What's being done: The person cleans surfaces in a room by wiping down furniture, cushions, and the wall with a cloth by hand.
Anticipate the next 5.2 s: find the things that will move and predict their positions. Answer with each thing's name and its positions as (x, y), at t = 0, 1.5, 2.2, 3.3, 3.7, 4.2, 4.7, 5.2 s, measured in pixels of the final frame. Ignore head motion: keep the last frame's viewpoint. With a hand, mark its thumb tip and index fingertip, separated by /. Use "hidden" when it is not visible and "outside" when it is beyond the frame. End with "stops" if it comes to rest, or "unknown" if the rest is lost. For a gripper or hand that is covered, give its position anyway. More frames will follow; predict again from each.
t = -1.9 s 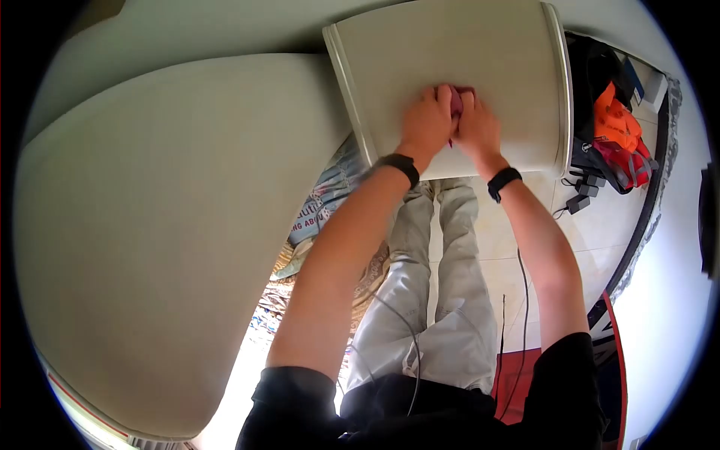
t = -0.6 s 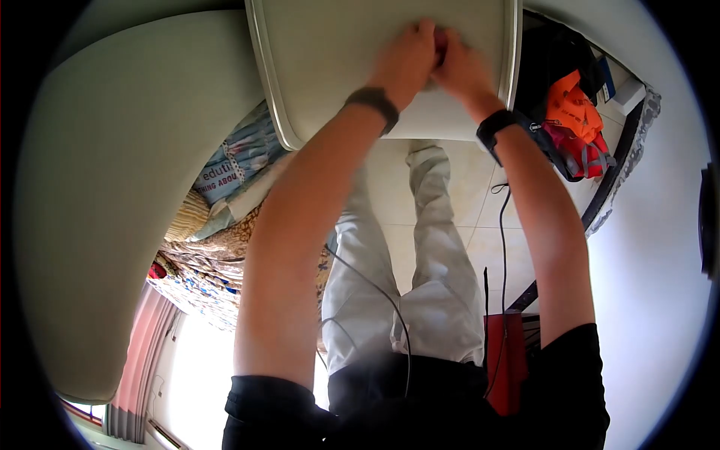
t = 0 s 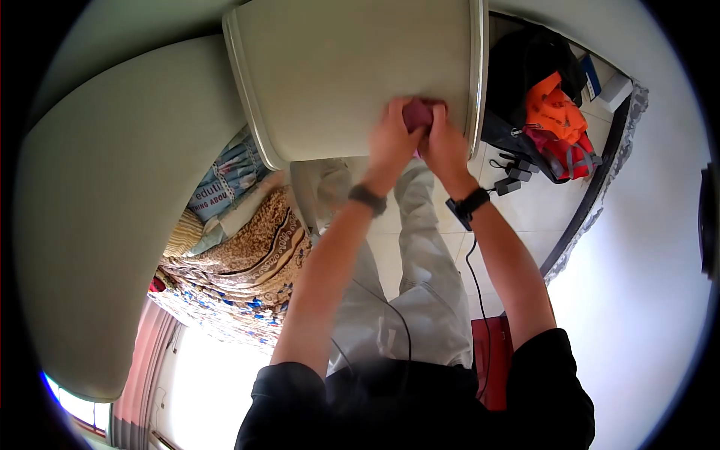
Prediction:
mauve pink cleaning cloth: (419, 117) (484, 58) (461, 190) hidden hidden hidden hidden hidden
left hand: (422, 128)/(405, 100) (475, 70)/(467, 44) (451, 203)/(449, 179) unknown
right hand: (417, 129)/(431, 109) (474, 71)/(490, 52) (450, 208)/(464, 186) unknown

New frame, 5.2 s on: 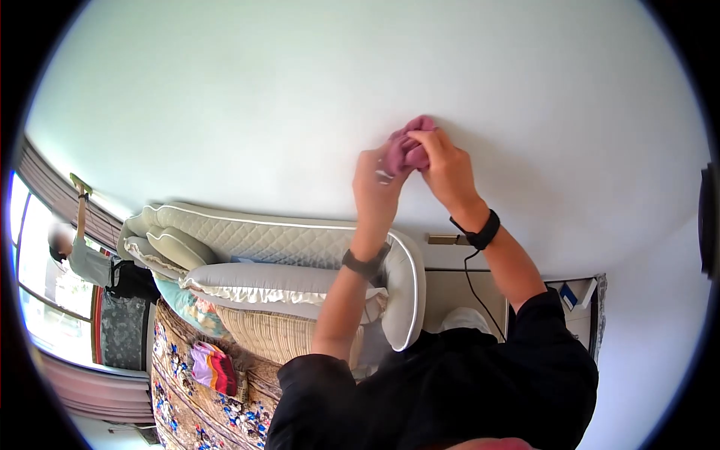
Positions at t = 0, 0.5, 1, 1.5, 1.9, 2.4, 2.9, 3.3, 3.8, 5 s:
mauve pink cleaning cloth: (409, 146) (445, 194) (350, 175) (459, 133) (459, 192) (427, 116) (417, 131) (421, 207) (372, 119) (504, 153)
left hand: (409, 165)/(390, 145) (438, 207)/(431, 185) (354, 188)/(339, 172) (452, 149)/(444, 122) (453, 202)/(447, 183) (425, 132)/(411, 107) (414, 143)/(408, 120) (414, 214)/(416, 200) (368, 130)/(359, 105) (498, 165)/(494, 145)
right hand: (422, 158)/(414, 137) (447, 196)/(453, 185) (358, 180)/(355, 166) (458, 136)/(468, 119) (462, 194)/(466, 185) (429, 117)/(439, 103) (422, 129)/(431, 118) (428, 207)/(430, 200) (385, 119)/(396, 112) (503, 155)/(512, 143)

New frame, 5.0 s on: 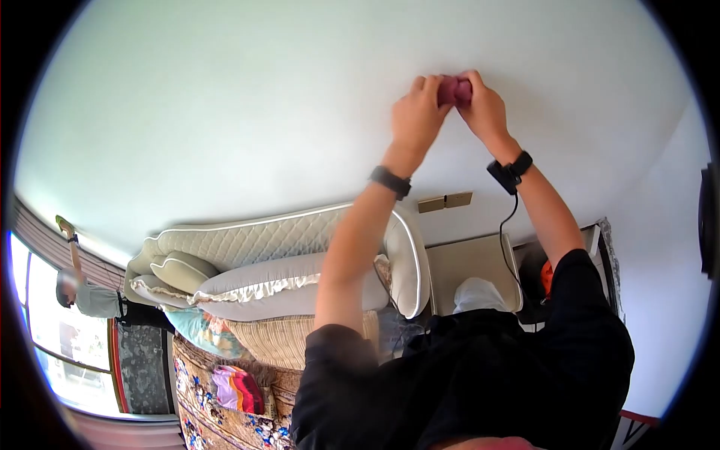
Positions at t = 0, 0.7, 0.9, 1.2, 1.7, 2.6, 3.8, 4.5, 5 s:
mauve pink cleaning cloth: (454, 91) (405, 129) (425, 102) (472, 120) (423, 113) (458, 160) (458, 177) (485, 235) (507, 305)
left hand: (451, 101)/(442, 84) (405, 138)/(393, 119) (425, 111)/(411, 95) (465, 132)/(456, 113) (419, 124)/(407, 109) (451, 168)/(444, 157) (458, 186)/(448, 174) (486, 234)/(479, 234) (506, 304)/(499, 304)
right hand: (456, 95)/(460, 82) (408, 129)/(413, 118) (430, 104)/(433, 89) (467, 124)/(473, 111) (432, 112)/(429, 101) (461, 159)/(462, 150) (465, 181)/(468, 171) (486, 244)/(490, 233) (512, 313)/(515, 304)

